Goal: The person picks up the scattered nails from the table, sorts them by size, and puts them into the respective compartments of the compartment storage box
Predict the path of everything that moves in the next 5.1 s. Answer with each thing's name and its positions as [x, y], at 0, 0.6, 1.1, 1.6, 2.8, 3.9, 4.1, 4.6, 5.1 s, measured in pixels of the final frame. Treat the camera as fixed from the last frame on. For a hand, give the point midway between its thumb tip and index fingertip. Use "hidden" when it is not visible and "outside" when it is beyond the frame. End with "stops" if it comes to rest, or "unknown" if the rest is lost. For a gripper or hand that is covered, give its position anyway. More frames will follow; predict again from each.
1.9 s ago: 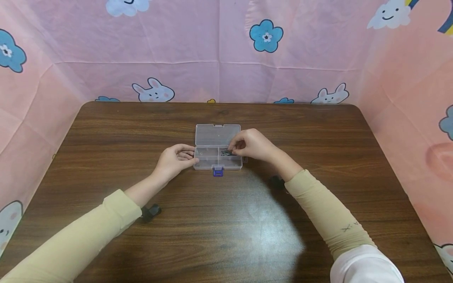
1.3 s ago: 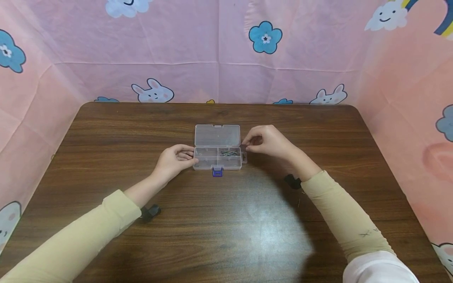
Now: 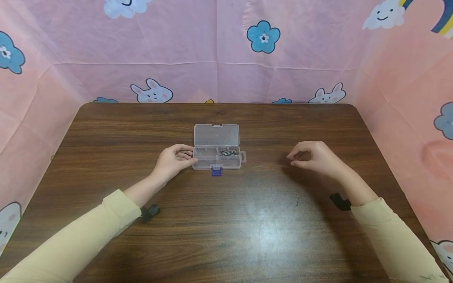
small dark nail: [300, 179] [300, 179] [300, 179] [300, 178] [271, 160] [230, 151] [229, 153] [228, 153] hidden
right hand: [283, 161] [291, 172] [291, 178] [292, 177] [266, 160] [226, 151] [225, 151] [226, 152] [233, 152]

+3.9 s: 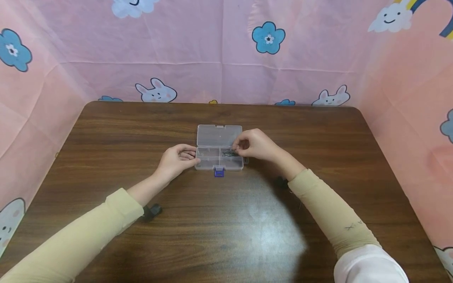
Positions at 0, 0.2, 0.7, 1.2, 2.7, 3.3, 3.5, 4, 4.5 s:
right hand: [229, 150] [228, 150] [229, 152] [236, 152] [295, 189] [293, 202] [293, 206] stops

